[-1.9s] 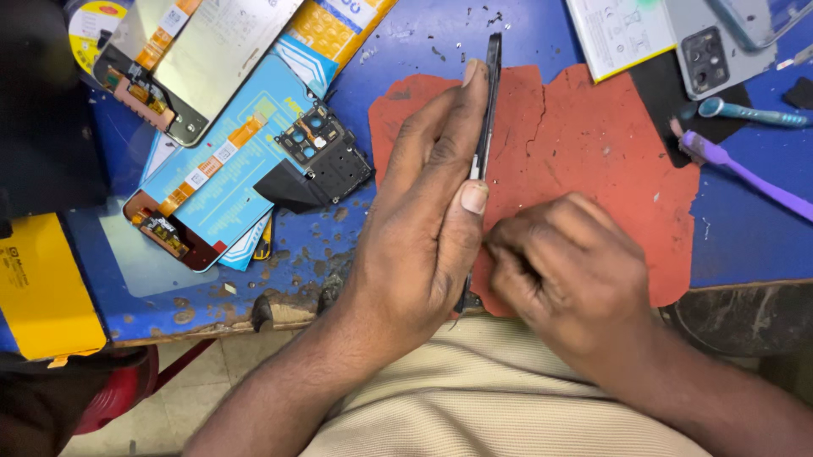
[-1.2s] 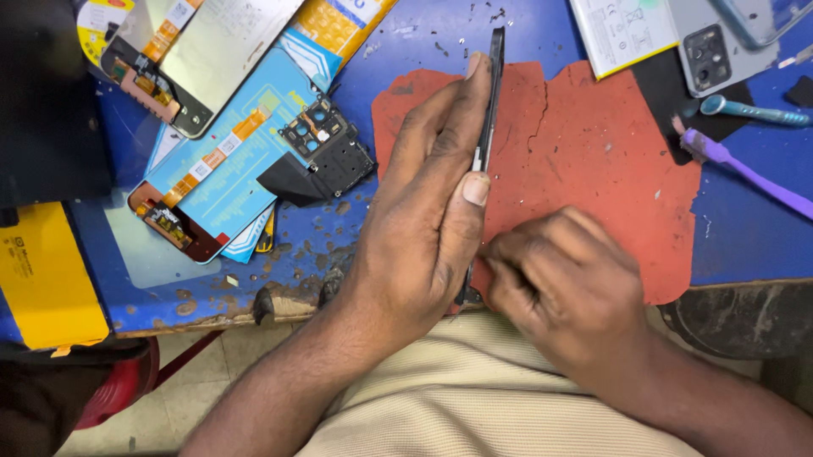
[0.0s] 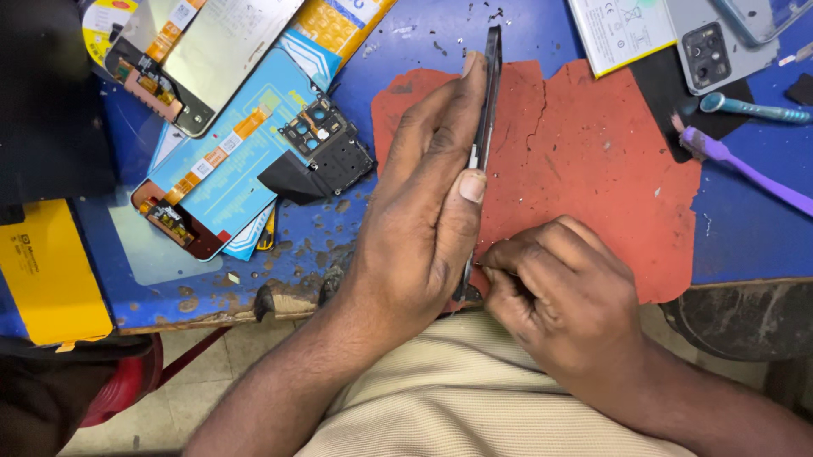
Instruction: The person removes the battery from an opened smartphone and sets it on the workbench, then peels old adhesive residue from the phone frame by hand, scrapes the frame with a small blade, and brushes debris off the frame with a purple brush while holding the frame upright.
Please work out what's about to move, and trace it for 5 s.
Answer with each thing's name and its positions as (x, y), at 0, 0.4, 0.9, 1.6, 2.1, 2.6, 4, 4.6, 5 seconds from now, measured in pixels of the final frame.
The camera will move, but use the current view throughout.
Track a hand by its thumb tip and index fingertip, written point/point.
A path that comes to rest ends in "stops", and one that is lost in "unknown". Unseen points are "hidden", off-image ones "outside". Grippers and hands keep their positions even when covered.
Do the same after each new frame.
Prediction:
black and silver phone frame: (479, 163) (477, 162) (476, 160) (474, 163) (475, 165) (504, 149) (488, 151) (480, 195) (494, 258)
small thin metal blade: (481, 265) (497, 217) (487, 240) (484, 246) (482, 270) (528, 210) (526, 187) (523, 197) (521, 204)
left hand: (476, 175)/(475, 78) (473, 173)/(469, 75) (475, 172)/(471, 74) (470, 179)/(468, 79) (475, 176)/(468, 79) (463, 186)/(425, 57) (524, 270)/(420, 54) (501, 271)/(446, 134) (469, 269)/(512, 217)
right hand: (492, 279)/(498, 266) (516, 220)/(518, 208) (496, 245)/(499, 229) (494, 256)/(497, 243) (492, 278)/(493, 264) (552, 219)/(543, 212) (539, 205)/(540, 181) (538, 205)/(536, 188) (534, 210)/(538, 191)

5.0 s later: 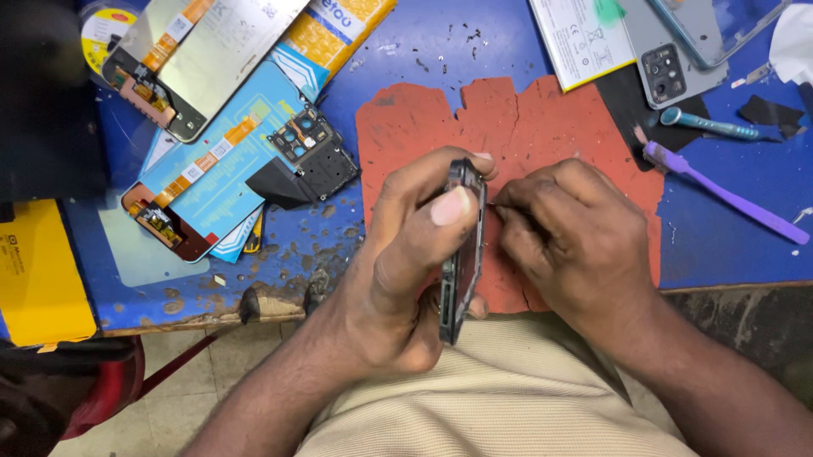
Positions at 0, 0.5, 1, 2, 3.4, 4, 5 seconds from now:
black and silver phone frame: (464, 250) (462, 247) (440, 115) (456, 133) (455, 220) (454, 254) (459, 274)
small thin metal blade: (495, 206) (494, 212) (496, 185) (496, 199) (491, 216) (492, 200) (491, 239)
left hand: (445, 266)/(470, 204) (463, 271)/(468, 185) (459, 181)/(370, 8) (478, 241)/(398, 46) (446, 280)/(439, 169) (451, 282)/(427, 220) (443, 253)/(469, 177)
right hand: (507, 211)/(510, 193) (507, 219)/(508, 205) (512, 189)/(510, 174) (509, 209)/(508, 189) (502, 225)/(501, 206) (510, 214)/(505, 196) (504, 255)/(503, 234)

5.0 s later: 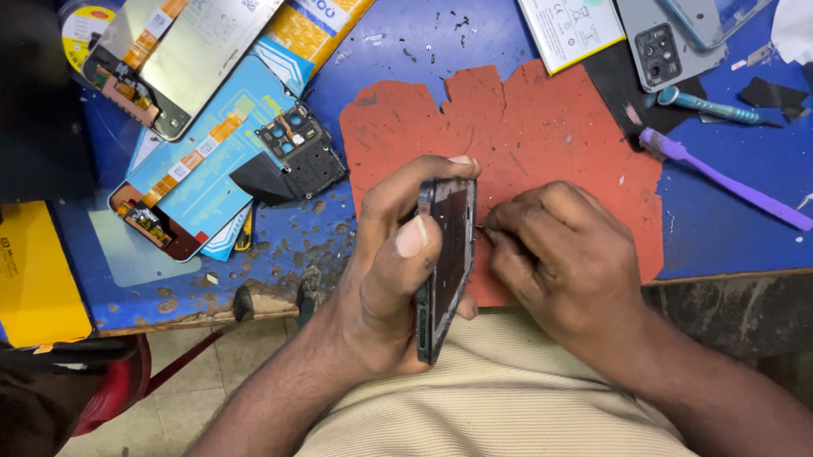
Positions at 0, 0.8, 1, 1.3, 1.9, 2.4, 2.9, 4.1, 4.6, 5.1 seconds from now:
black and silver phone frame: (448, 264) (459, 286) (467, 246) (449, 249) (448, 238) (445, 252) (445, 252) (445, 258) stops
small thin metal blade: (485, 228) (496, 250) (549, 164) (509, 169) (473, 173) (473, 165) (471, 164) (466, 188) (469, 182) (465, 214)
left hand: (429, 242)/(459, 164) (482, 304)/(479, 277) (495, 309)/(492, 285) (486, 317)/(464, 330) (469, 315)/(472, 363) (434, 301)/(459, 360) (437, 298)/(461, 360) (434, 309)/(452, 361) (428, 310)/(460, 363) (433, 313)/(462, 365)
right hand: (499, 245)/(497, 222) (519, 247)/(514, 235) (564, 182)/(563, 155) (522, 178)/(521, 160) (487, 178)/(484, 165) (491, 170)/(489, 156) (486, 170)/(486, 156) (486, 190)/(481, 179) (486, 192)/(481, 181) (481, 217)/(477, 203)

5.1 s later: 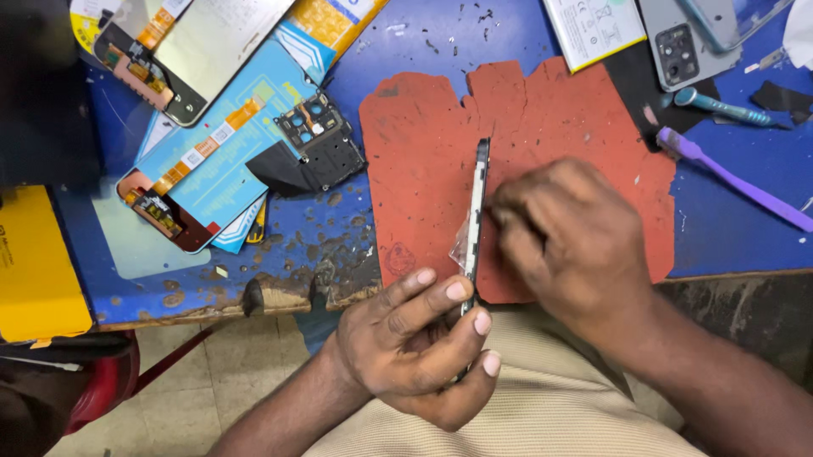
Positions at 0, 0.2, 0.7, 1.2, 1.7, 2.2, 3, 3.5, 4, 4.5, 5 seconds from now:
black and silver phone frame: (473, 256) (471, 254) (470, 253) (470, 253) (465, 246) (433, 210) (473, 226) (470, 253) stops
small thin metal blade: (492, 208) (493, 201) (488, 226) (485, 263) (508, 238) (497, 147) (496, 160) (496, 155) (495, 170) (493, 197) (492, 191)
left hand: (457, 309)/(491, 360) (456, 303)/(487, 356) (450, 313)/(485, 355) (455, 310)/(485, 356) (457, 314)/(473, 352) (459, 273)/(354, 182) (479, 323)/(497, 341) (452, 303)/(485, 351) stops
right hand: (508, 212)/(506, 197) (509, 210)/(509, 201) (503, 233)/(505, 219) (499, 266)/(499, 252) (521, 241)/(518, 229) (512, 158)/(510, 140) (511, 166)/(507, 150) (513, 165)/(511, 149) (509, 178)/(507, 162) (509, 200)/(508, 188) (510, 193)/(509, 180)

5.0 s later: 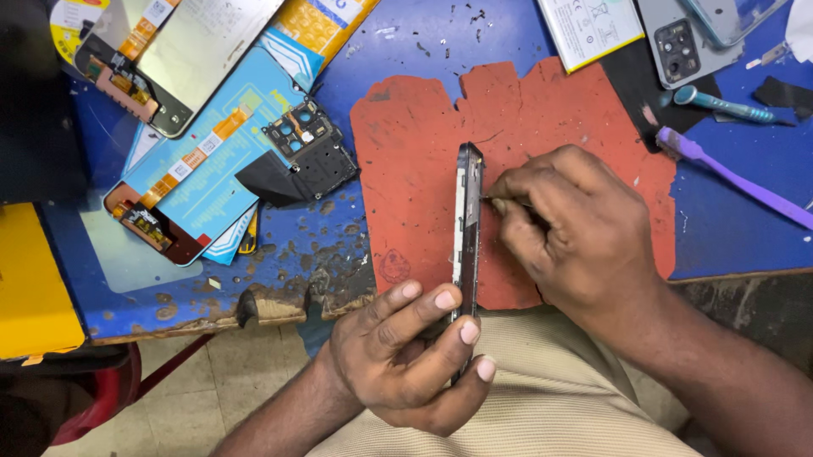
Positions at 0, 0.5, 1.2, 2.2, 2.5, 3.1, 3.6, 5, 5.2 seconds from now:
small thin metal blade: (490, 198) (491, 207) (489, 198) (491, 207) (488, 231) (488, 221) (487, 243) (489, 235) (488, 228)
left hand: (457, 315)/(488, 366) (457, 320)/(487, 366) (459, 319)/(486, 364) (453, 317)/(484, 363) (456, 315)/(485, 365) (458, 319)/(483, 362) (457, 323)/(483, 361) (462, 330)/(479, 357) (464, 334)/(480, 358)
right hand: (508, 199)/(507, 187) (509, 210)/(507, 196) (507, 209)/(505, 195) (505, 217)/(504, 205) (507, 232)/(503, 223) (508, 230)/(502, 216) (505, 248)/(501, 238) (505, 242)/(502, 227) (503, 236)/(503, 220)

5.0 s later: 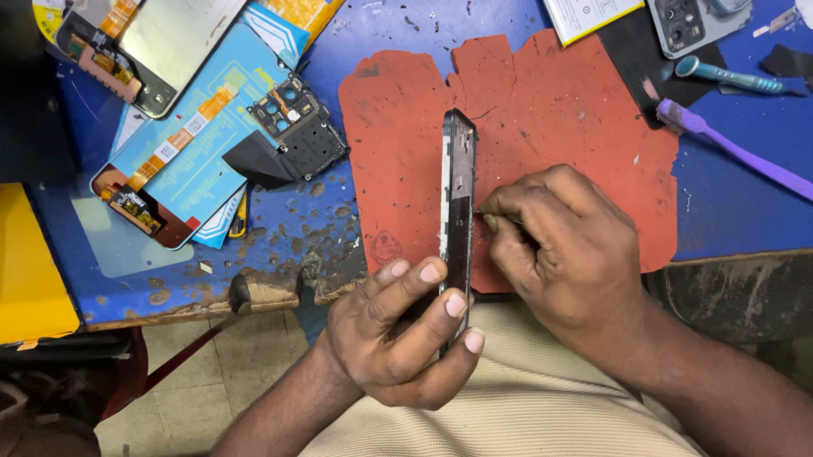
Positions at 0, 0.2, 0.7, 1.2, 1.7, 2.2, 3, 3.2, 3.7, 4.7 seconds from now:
black and silver phone frame: (456, 231) (457, 231) (458, 231) (458, 231) (457, 231) (457, 231) (456, 222) (444, 140) (454, 145) (446, 142)
small thin metal blade: (483, 213) (482, 206) (481, 213) (479, 231) (478, 264) (482, 202) (482, 275) (544, 169) (538, 177) (469, 144)
left hand: (458, 312)/(474, 338) (460, 316)/(474, 339) (454, 309)/(475, 338) (455, 314)/(475, 340) (458, 319)/(477, 337) (460, 302)/(476, 332) (453, 294)/(468, 319) (463, 251)/(471, 247) (459, 270)/(464, 227) (440, 259)/(444, 207)
right hand: (500, 220)/(497, 204) (498, 214)/(498, 196) (498, 222)/(495, 209) (493, 241)/(492, 226) (491, 273)/(492, 256) (500, 214)/(493, 200) (501, 277)/(500, 261) (561, 186)/(561, 166) (562, 192)/(551, 167) (485, 152)/(489, 138)

